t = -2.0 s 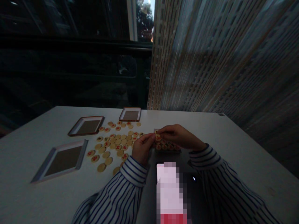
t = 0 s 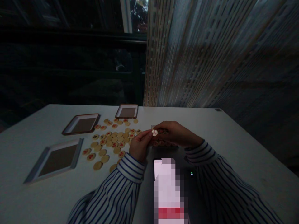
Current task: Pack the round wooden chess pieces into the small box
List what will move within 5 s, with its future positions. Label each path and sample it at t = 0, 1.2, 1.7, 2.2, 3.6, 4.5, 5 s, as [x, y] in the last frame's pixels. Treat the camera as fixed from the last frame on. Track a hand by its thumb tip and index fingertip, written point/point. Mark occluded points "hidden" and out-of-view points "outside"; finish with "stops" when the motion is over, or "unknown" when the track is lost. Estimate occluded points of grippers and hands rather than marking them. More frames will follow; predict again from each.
round wooden chess piece with red character: [155, 133] [164, 132] [166, 134] [167, 136] [166, 138] hidden hidden
left hand: [154, 133]/[153, 130] [152, 135]/[152, 133] [152, 136]/[152, 134] [151, 136]/[152, 135] [152, 137]/[152, 136] [155, 139]/[156, 137] [146, 133]/[146, 130]
right hand: [155, 136]/[152, 132] [166, 134]/[162, 130] [169, 136]/[168, 136] [170, 137]/[169, 137] [170, 137]/[168, 139] [169, 122]/[168, 122] [171, 118]/[168, 116]

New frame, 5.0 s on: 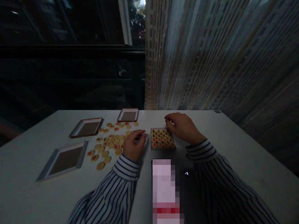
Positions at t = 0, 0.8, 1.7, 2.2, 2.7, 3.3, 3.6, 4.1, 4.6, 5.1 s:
round wooden chess piece with red character: hidden hidden [132, 138] [132, 137] [132, 134] [133, 135] [136, 135] [143, 134] [157, 133] [157, 137]
left hand: [145, 135]/[145, 132] [122, 132]/[124, 129] [123, 134]/[125, 131] [123, 134]/[125, 130] [127, 132]/[128, 130] [132, 134]/[132, 131] [134, 134]/[135, 131] [142, 134]/[143, 131] [155, 132]/[155, 131] [156, 137]/[156, 135]
right hand: [168, 121]/[165, 119] [154, 130]/[153, 128] [134, 140]/[130, 137] [133, 138]/[130, 135] [132, 136]/[132, 133] [134, 138]/[132, 132] [138, 138]/[136, 132] [146, 137]/[142, 132] [160, 135]/[155, 132] [160, 138]/[157, 135]

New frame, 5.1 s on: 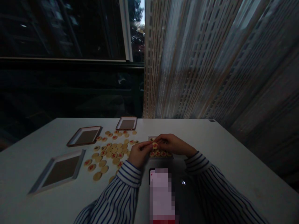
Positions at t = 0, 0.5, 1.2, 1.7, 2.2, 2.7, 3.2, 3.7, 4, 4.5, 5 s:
round wooden chess piece with red character: [155, 146] [155, 145] [156, 143] [165, 140] [167, 144] [167, 146] stops
left hand: [154, 146]/[154, 143] [154, 144]/[153, 144] [153, 145]/[153, 143] [147, 143]/[147, 143] [148, 144]/[148, 144] stops
right hand: [157, 147]/[154, 143] [158, 145]/[154, 142] [157, 146]/[154, 142] [166, 143]/[163, 139] [168, 147]/[166, 145] [169, 148]/[167, 147] stops

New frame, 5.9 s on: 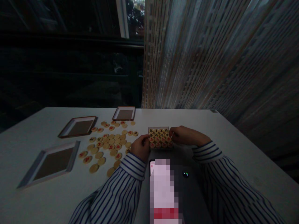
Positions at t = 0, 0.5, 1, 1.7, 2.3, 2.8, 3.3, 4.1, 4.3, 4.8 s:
left hand: [149, 140]/[150, 136] [148, 140]/[149, 136] [148, 137]/[149, 134] [147, 140]/[148, 137] [116, 138]/[117, 137] [119, 146]/[118, 143] [121, 148]/[118, 144] [120, 146]/[118, 144] [119, 143]/[117, 139] [122, 142]/[121, 139]
right hand: [174, 137]/[171, 137] [175, 136]/[172, 136] [171, 133]/[172, 134] [166, 133]/[167, 134] [154, 134]/[153, 135] [130, 144]/[132, 145] [129, 145]/[130, 146] [130, 144]/[131, 147] [131, 144]/[131, 146] [129, 142]/[129, 142]

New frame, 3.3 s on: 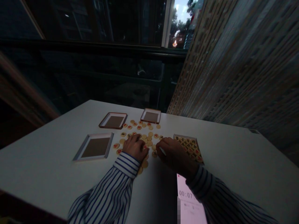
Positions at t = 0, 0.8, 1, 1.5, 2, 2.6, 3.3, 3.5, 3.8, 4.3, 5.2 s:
round wooden chess piece with red character: [145, 147] [146, 146] [146, 143] [152, 144] [156, 146] [159, 144] [177, 141] [184, 139] [183, 141] [184, 145] [181, 143]
left hand: [147, 148]/[144, 144] [147, 147]/[144, 144] [147, 144]/[146, 140] [153, 144]/[152, 141] [157, 147]/[156, 143] [158, 143]/[158, 142] [177, 139]/[175, 137] [183, 137]/[181, 135] [181, 139]/[179, 138] [182, 142]/[180, 142] [181, 142]/[177, 139]
right hand: [159, 148]/[158, 149] [160, 148]/[159, 151] [160, 148]/[159, 150] [160, 146]/[159, 145] [160, 145]/[159, 144] [162, 144]/[161, 143] [186, 139]/[182, 138] [191, 139]/[188, 138] [189, 142]/[186, 141] [188, 144]/[184, 144] [187, 145]/[184, 142]

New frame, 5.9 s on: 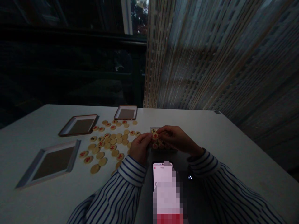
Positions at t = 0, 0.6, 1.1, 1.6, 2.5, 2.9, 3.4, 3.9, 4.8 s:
round wooden chess piece with red character: [155, 136] [155, 135] [156, 136] [159, 134] [171, 131] [171, 132] stops
right hand: [158, 135]/[156, 134] [159, 137]/[154, 133] [156, 140]/[154, 135] [160, 138]/[157, 133] [172, 133]/[170, 129] [172, 133]/[170, 130] [172, 134]/[169, 131] stops

